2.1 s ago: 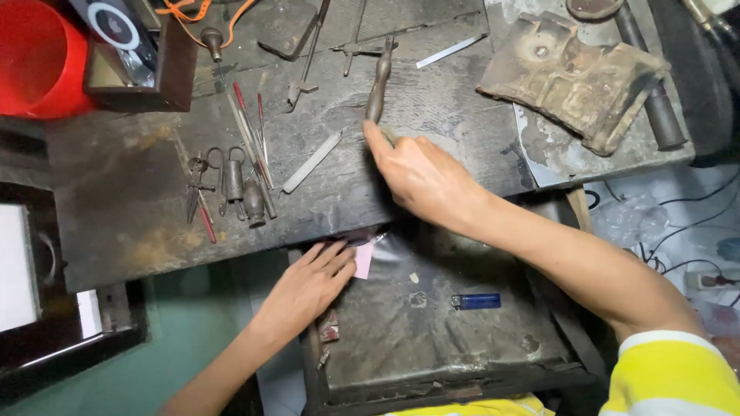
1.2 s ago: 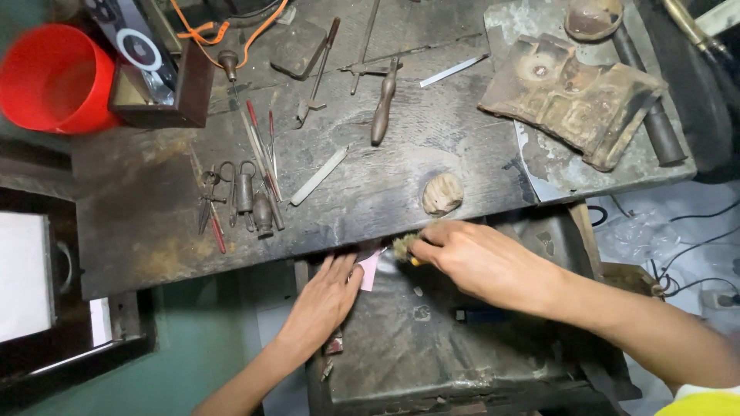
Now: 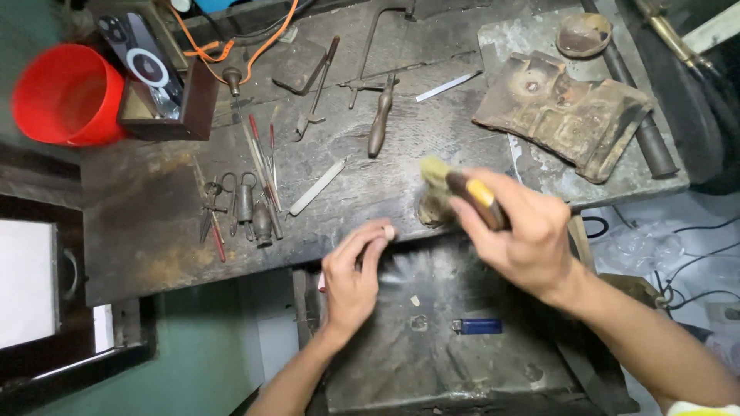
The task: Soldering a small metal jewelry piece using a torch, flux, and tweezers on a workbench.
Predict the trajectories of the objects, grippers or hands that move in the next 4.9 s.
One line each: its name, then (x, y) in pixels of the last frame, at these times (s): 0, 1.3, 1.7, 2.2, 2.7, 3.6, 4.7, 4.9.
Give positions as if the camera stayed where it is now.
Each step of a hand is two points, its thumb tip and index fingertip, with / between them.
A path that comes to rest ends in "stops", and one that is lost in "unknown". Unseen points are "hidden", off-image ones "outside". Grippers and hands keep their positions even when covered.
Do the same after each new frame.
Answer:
yellow-handled paintbrush: (460, 188) (422, 140) stops
silver ring: (388, 232) (371, 212) stops
brass soldering torch: (671, 39) (659, 30) (673, 19) outside (720, 173) (617, 179) (626, 204) (621, 201)
blue lighter: (478, 327) (478, 327) (478, 327) hidden hidden (635, 369) (618, 127) (618, 128)
left hand: (382, 239)/(390, 232) (423, 263)/(467, 255) (469, 285)/(518, 276) (648, 297)/(631, 229) (675, 254)/(695, 254) (632, 262)/(602, 215) (637, 280)/(632, 293) (634, 281)/(630, 298)
right hand: (455, 202)/(468, 175) (664, 66)/(700, 61) (682, 53)/(716, 68) (715, 196)/outside (535, 394)/(513, 371) (621, 401)/(592, 352) (584, 119)/(592, 126) (586, 125)/(599, 131)

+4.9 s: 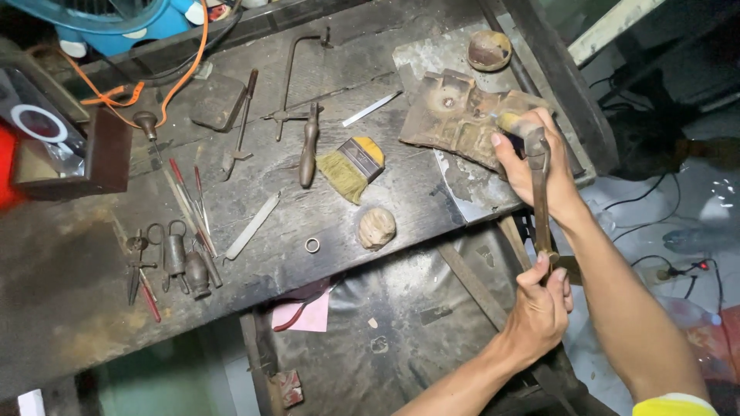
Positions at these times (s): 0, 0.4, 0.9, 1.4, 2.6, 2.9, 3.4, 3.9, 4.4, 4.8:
brass soldering torch: (540, 202) (546, 198) (535, 194) (535, 189) (541, 185) (534, 183) (529, 178) (525, 181) (534, 182) (537, 143)
blue lighter: (516, 144) (523, 244) (466, 235) stops
left hand: (562, 274)/(561, 290) (565, 278)/(559, 268) (558, 273)/(561, 292) (557, 264)/(554, 266) (560, 272)/(549, 253) (557, 268)/(546, 246) (555, 262)/(550, 250) (555, 263)/(534, 229) (580, 292)/(531, 245) (451, 254)/(440, 218)
right hand: (496, 137)/(510, 141) (516, 261)/(518, 245) (544, 223)/(575, 228) (539, 218)/(544, 202) (537, 270)/(545, 259) (528, 264)/(537, 255) (505, 208)/(515, 204) (587, 236)/(576, 229) (538, 247)/(545, 228) (559, 204)/(587, 172)

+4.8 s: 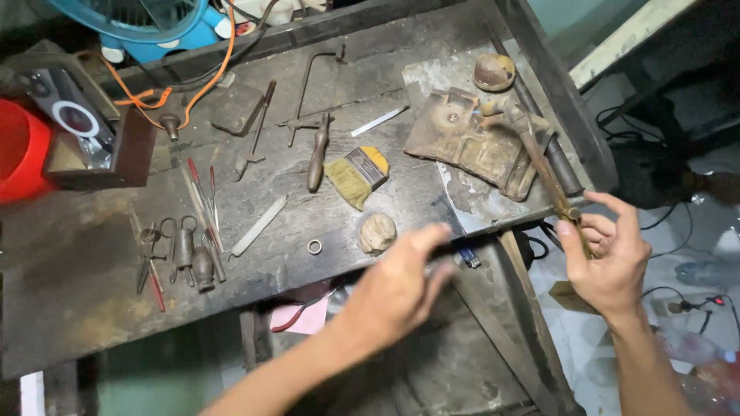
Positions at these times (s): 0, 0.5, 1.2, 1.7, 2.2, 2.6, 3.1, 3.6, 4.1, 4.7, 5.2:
brass soldering torch: (542, 165) (549, 142) (549, 144) (548, 144) (542, 146) stops
steel tweezers: (379, 121) (391, 119) (411, 103) (431, 107) (432, 110) (430, 115) (430, 118) (429, 116) (427, 110) (430, 110) (431, 115)
left hand: (452, 266)/(443, 230) (349, 129)/(357, 133) (389, 107)/(398, 99) (411, 106)/(418, 102) (414, 107)/(418, 104) (409, 110)/(413, 110) (409, 114)/(418, 112) (407, 113)/(415, 112) (405, 108)/(410, 108) (412, 106)/(418, 107) (410, 112)/(415, 115)
right hand: (563, 226)/(591, 195) (582, 197)/(589, 184) (584, 195)/(592, 187) (581, 196)/(588, 186) (576, 196)/(583, 187) stops

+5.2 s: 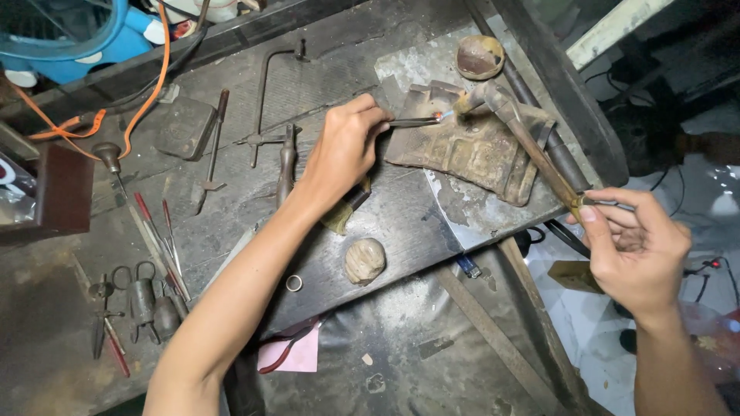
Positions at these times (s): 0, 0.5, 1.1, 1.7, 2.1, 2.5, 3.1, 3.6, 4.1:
steel tweezers: (408, 121) (407, 120) (389, 121) (390, 119) (399, 121) (408, 122) (409, 123) (385, 130) (366, 173)
left hand: (383, 120)/(390, 123) (381, 120)/(388, 117) (367, 124)/(372, 121) (367, 125)/(368, 125) (378, 125)/(377, 126) (384, 129)/(385, 128) (387, 131)/(387, 127) (357, 141)/(356, 136) (343, 183)/(341, 177)

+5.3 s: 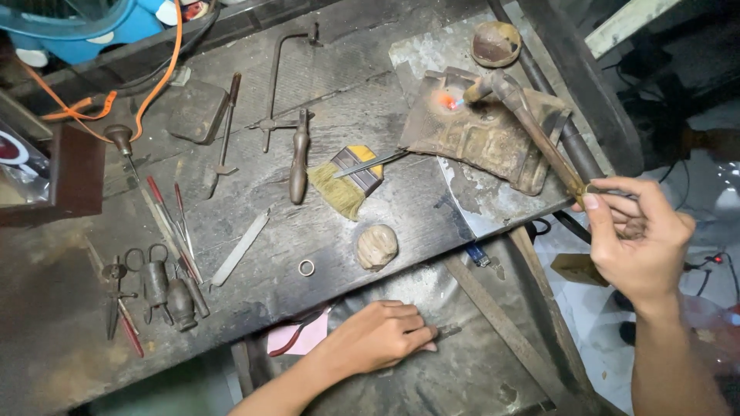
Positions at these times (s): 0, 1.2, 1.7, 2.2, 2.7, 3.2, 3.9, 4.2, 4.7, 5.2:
small metal hammer: (225, 141) (225, 141) (225, 141) (225, 141) (225, 141) (227, 128) (324, 137) (367, 139) (314, 120) (363, 146)
left hand: (438, 348)/(422, 334) (434, 346)/(411, 337) (434, 344)/(409, 337) (438, 352)/(426, 334) (200, 183)/(239, 152) (201, 169)/(225, 161) (325, 149)/(323, 143) (357, 153)/(350, 161) (298, 139)/(299, 139) (360, 164)/(353, 167)

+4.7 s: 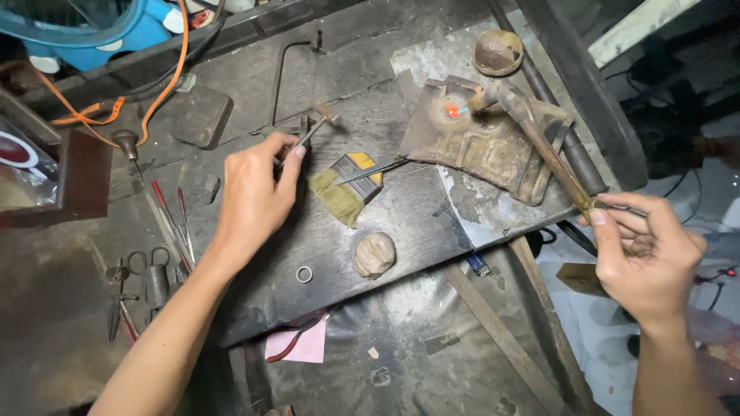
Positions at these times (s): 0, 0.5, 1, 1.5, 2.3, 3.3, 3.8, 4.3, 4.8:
small metal hammer: (309, 135) (360, 159) (362, 164) (355, 164) (353, 159) (322, 201) (309, 200) stops
left hand: (299, 149)/(300, 148) (361, 173)/(354, 176) (356, 175)/(343, 182) (352, 175)/(339, 179) (345, 174)/(346, 173) (323, 221)/(324, 209) (311, 217)/(311, 204) (308, 218)/(306, 206) (305, 218)/(305, 207)

